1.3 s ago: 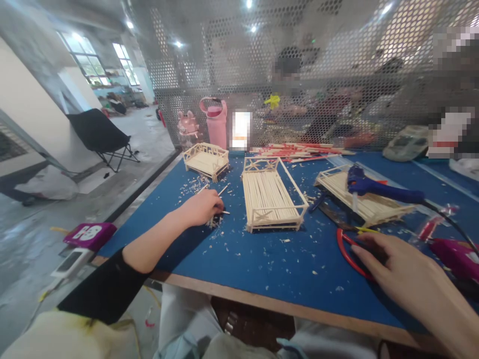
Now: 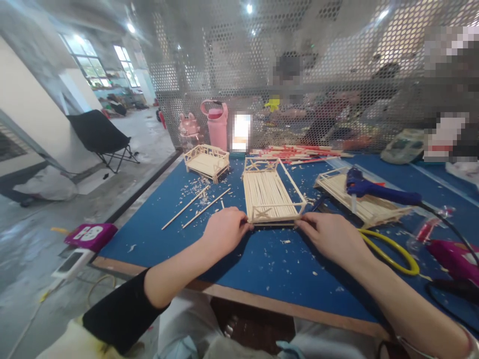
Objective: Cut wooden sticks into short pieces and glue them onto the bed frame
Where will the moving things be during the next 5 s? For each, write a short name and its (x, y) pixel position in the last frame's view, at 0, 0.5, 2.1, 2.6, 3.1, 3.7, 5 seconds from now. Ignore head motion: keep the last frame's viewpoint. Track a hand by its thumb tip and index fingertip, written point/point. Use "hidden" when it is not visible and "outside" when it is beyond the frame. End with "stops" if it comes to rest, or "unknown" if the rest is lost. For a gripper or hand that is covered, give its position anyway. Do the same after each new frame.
long wooden stick: (206, 207) (211, 202) (264, 240) stops
short wooden stick piece: (222, 204) (222, 204) (221, 205) (273, 245) (292, 241) stops
left hand: (250, 225)/(245, 227) (212, 200)/(212, 203) (218, 202)/(219, 206) (265, 240)/(262, 247) (278, 231)/(281, 236) (279, 248)/(270, 245) (278, 244)/(272, 246)
right hand: (297, 218)/(297, 226) (303, 211)/(307, 218) unknown

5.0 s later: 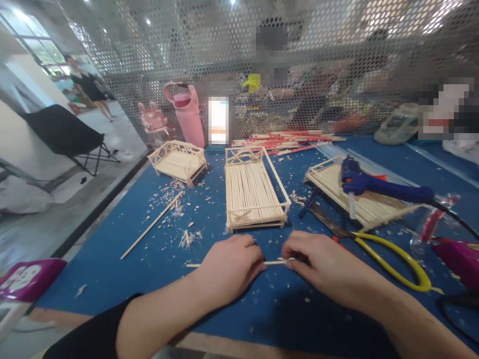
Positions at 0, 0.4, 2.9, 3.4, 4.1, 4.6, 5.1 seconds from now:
red and yellow scissors: (358, 239) (358, 239) (367, 269) (352, 284) (325, 312) (332, 303) (340, 310)
long wooden stick: (247, 263) (243, 261) (242, 257) (241, 260) (266, 260) (274, 266) (289, 293)
short wooden stick piece: (283, 259) (282, 255) (281, 249) (280, 247) (287, 248) (291, 248) (302, 263)
left hand: (265, 266)/(258, 266) (269, 264)/(265, 260) (268, 256)/(267, 256) (271, 253)/(266, 260) (271, 258)/(274, 264) (277, 261)/(284, 285) (291, 280)/(296, 318)
right hand: (292, 258)/(287, 267) (297, 248)/(301, 256) (382, 291)/(368, 255) unknown

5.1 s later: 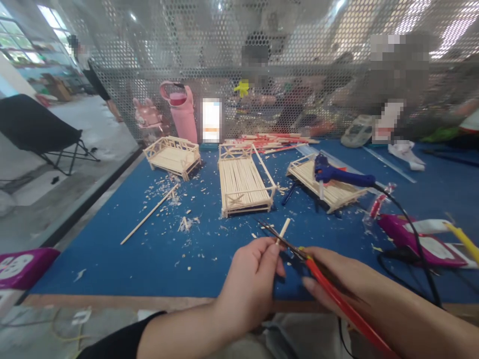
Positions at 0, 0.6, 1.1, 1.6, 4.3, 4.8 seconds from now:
red and yellow scissors: (312, 261) (316, 266) (316, 250) (317, 260) (318, 258) (297, 255)
long wooden stick: (274, 250) (272, 255) (255, 278) (259, 252) (255, 246) (263, 250)
short wooden stick piece: (284, 229) (280, 233) (269, 216) stops
left hand: (276, 244)/(279, 271) (274, 246)/(284, 259) (270, 262)/(274, 251) (274, 242)/(276, 247) (266, 239)/(271, 245) (272, 246)/(273, 260)

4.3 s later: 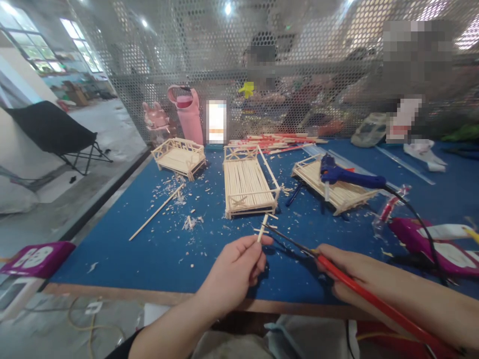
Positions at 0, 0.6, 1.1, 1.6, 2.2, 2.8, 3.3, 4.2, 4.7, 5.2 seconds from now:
red and yellow scissors: (322, 260) (301, 256) (313, 263) (311, 266) (303, 261) (316, 247) (313, 259) (303, 264) (332, 260) (361, 255)
long wooden stick: (257, 246) (265, 251) (269, 249) (271, 251) (266, 245) (264, 247) (269, 245) (267, 244) hidden hidden
left hand: (267, 239)/(273, 246) (274, 247)/(275, 260) (274, 249)/(274, 276) (275, 251)/(283, 266) (272, 245)/(270, 269) (271, 249)/(276, 243) (281, 245)/(281, 256) (267, 251)/(273, 270) (259, 257)/(268, 259) (221, 222)/(219, 197)
right hand: (329, 282)/(325, 279) (316, 271)/(309, 265) (318, 283)/(313, 276) (311, 275)/(313, 284) (317, 276)/(312, 273) (338, 279)/(327, 274) (319, 284)/(315, 281) (316, 280)/(312, 279) unknown

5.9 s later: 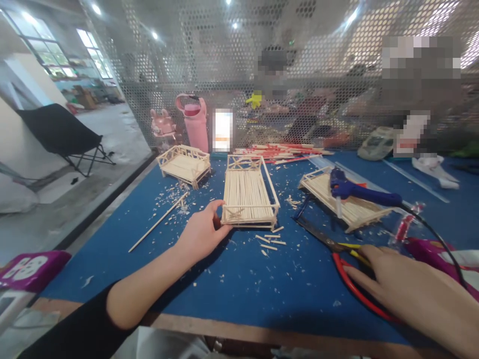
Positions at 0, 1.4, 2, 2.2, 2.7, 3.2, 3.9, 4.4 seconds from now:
red and yellow scissors: (344, 253) (356, 255) stops
short wooden stick piece: hidden (262, 216) (262, 214) (261, 212) (263, 222) (271, 249) (271, 244) hidden
left hand: (230, 224)/(225, 204) (225, 180)/(224, 163) (225, 189)/(241, 192) (213, 182)/(228, 185) (259, 226)/(260, 229) (270, 247)/(265, 261) (270, 242)/(268, 262) (304, 208)/(307, 209)
right hand: (347, 257)/(356, 266) (265, 216)/(257, 216) (265, 214)/(262, 215) (263, 212)/(261, 216) (264, 220)/(265, 225) (293, 209)/(298, 214) (336, 217)/(341, 209) (351, 208)/(352, 214)

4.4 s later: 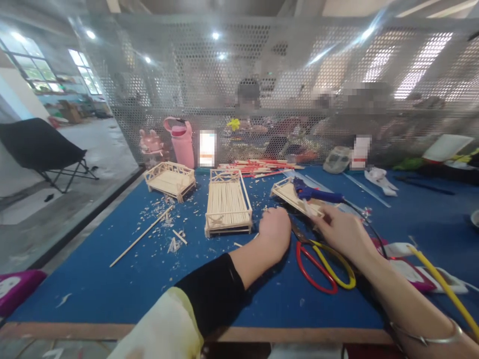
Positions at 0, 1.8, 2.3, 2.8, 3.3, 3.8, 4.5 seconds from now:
blue-handled pliers: hidden hidden hidden (304, 297) (295, 295) (291, 295) (291, 297)
short wooden stick piece: hidden (294, 294) (274, 290) (250, 273) (256, 278) (258, 282) (260, 282)
left hand: (276, 218)/(280, 219) (289, 321)/(279, 299) (274, 301)/(273, 303) (259, 273)/(261, 285) (263, 279)/(258, 311) (258, 281)/(257, 312) (259, 283)/(261, 316)

